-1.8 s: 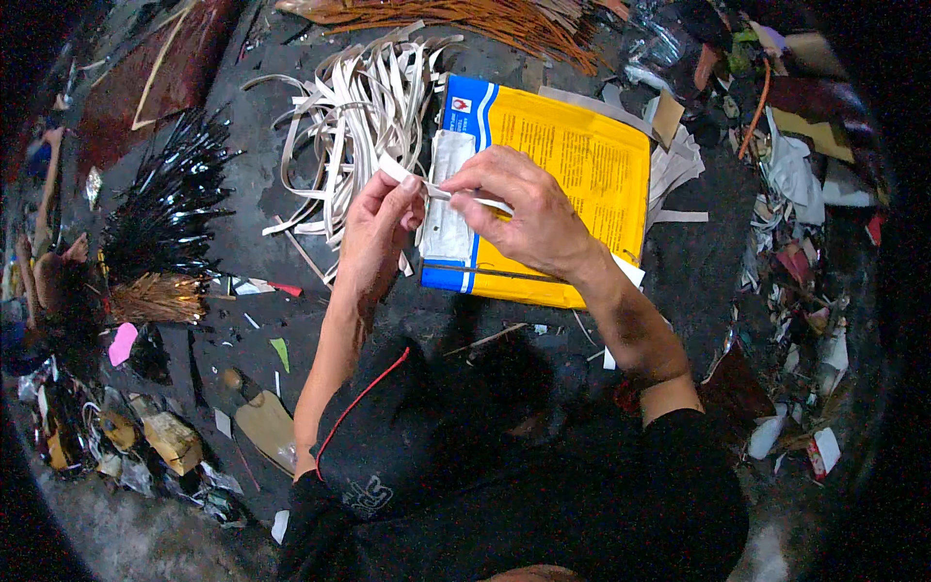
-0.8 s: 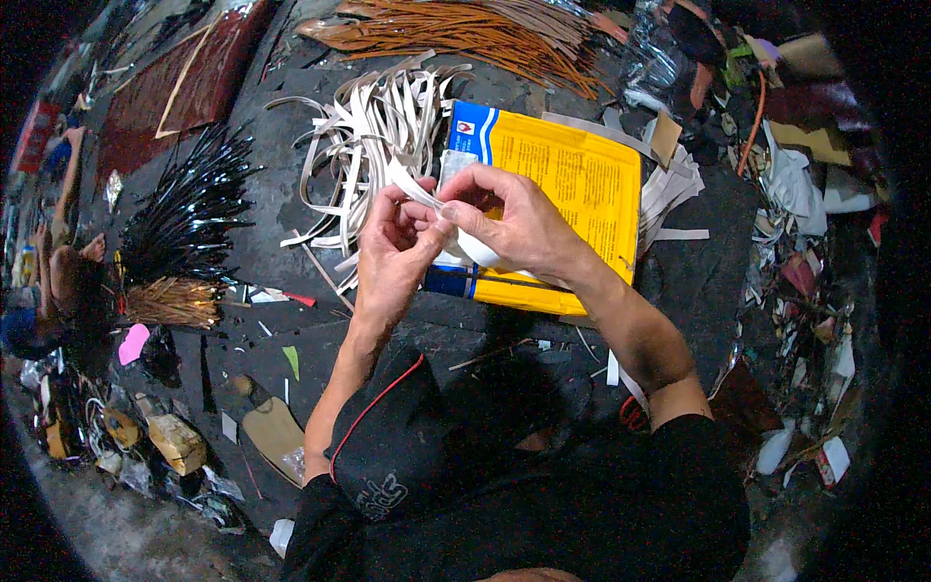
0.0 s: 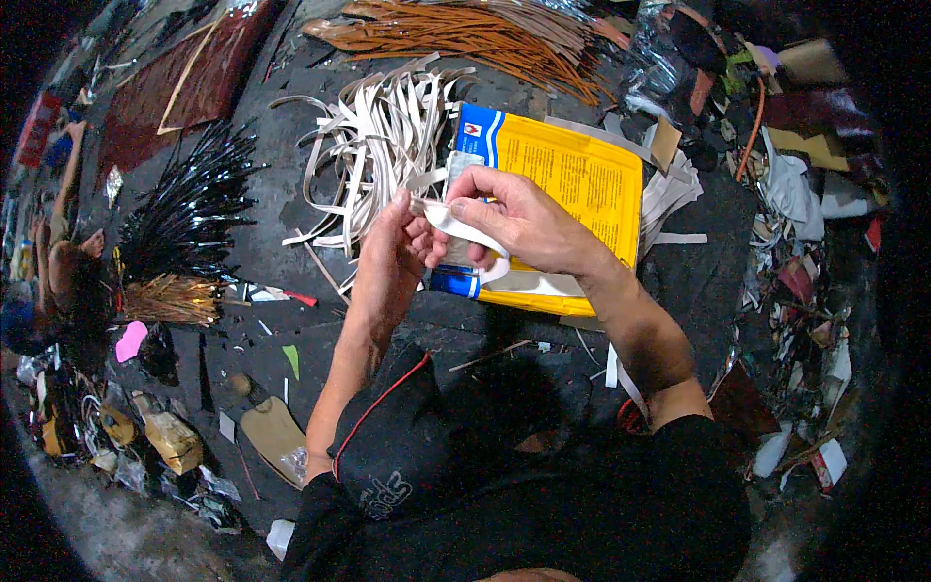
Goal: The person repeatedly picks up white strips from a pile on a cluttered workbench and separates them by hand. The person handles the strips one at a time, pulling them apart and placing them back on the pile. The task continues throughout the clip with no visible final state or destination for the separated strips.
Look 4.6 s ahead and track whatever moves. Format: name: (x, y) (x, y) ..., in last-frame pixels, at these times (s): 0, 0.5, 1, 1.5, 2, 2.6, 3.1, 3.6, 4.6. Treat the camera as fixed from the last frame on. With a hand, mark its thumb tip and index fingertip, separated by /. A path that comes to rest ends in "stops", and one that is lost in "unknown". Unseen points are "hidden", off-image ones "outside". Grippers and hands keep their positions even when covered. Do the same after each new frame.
white strip: (495, 255) (488, 217) (433, 205) (432, 208) (441, 223) (446, 204) (424, 208) (466, 225) (426, 213)
left hand: (401, 198)/(431, 209) (434, 204)/(434, 202) (431, 200)/(424, 189) (433, 210)/(417, 189) (449, 236)/(441, 203) (436, 207)/(438, 199) (425, 205)/(440, 209) (431, 211)/(435, 203) (438, 215)/(429, 203)
right hand: (454, 206)/(449, 212) (530, 230)/(537, 203) (458, 219)/(452, 197) (462, 217)/(455, 205) (462, 225)/(464, 213) (466, 218)/(468, 200) (446, 231)/(455, 213) (525, 259)/(529, 225) (460, 223)/(462, 213)

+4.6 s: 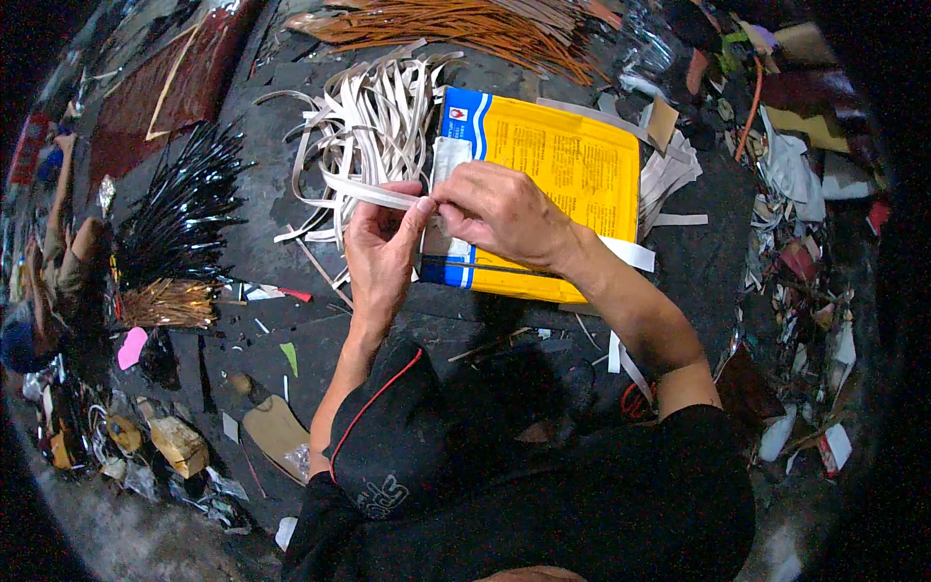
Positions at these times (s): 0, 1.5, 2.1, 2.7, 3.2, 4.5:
white strip: (415, 202) (436, 206) (432, 205) (402, 200) (383, 200) (359, 203)
left hand: (427, 203)/(418, 191) (420, 200)/(424, 210) (412, 201)/(419, 210) (419, 199)/(426, 213) (399, 200)/(405, 211) (394, 201)/(399, 212)

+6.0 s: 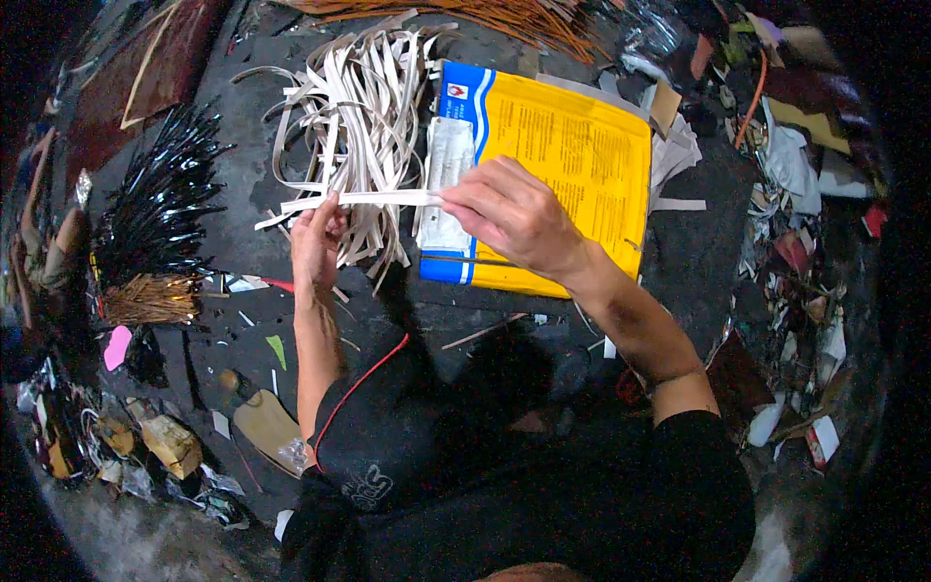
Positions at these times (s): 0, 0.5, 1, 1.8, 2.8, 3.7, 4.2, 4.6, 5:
white strip: (346, 199) (305, 186) hidden hidden hidden hidden hidden hidden hidden
white strip: hidden hidden hidden (697, 306) (587, 220) (574, 218) (574, 218) (573, 214) (538, 208)
left hand: (329, 195)/(334, 205) (247, 169)/(256, 152) (320, 148)/(327, 133) (677, 359)/(683, 320) (425, 177)/(417, 175) (415, 178)/(416, 175) (408, 171)/(415, 174) (390, 172)/(395, 174) (344, 179)/(356, 178)
right hand: (451, 208)/(449, 195) (511, 219)/(498, 184) (687, 286)/(693, 278) (738, 296)/(751, 287) (458, 179)/(452, 164) (448, 193)/(451, 177) stops

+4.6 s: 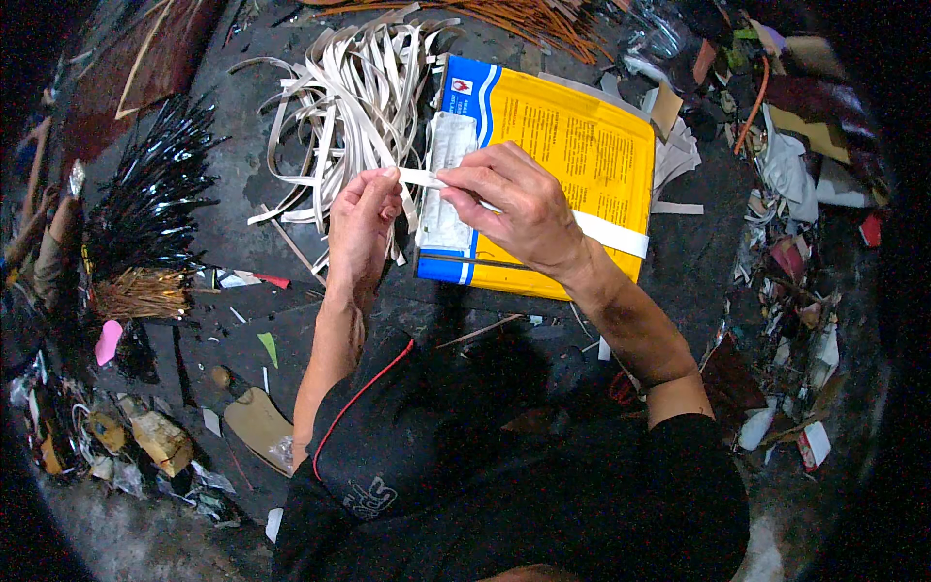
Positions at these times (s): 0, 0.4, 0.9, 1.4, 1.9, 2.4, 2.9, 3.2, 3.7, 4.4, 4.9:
white strip: (576, 221) (540, 214) (539, 215) (540, 216) (497, 208) (441, 185) (429, 170) (423, 178) (375, 172) (346, 172) (338, 178)
left hand: (389, 173)/(394, 174) (341, 178)/(353, 178) (361, 173)/(405, 190) (359, 188)/(391, 217) (403, 174)/(407, 191) (363, 171)/(366, 180) (352, 165)/(413, 169) (410, 168)/(418, 183) (393, 168)/(399, 185) (360, 170)/(363, 179) (331, 175)/(335, 182)

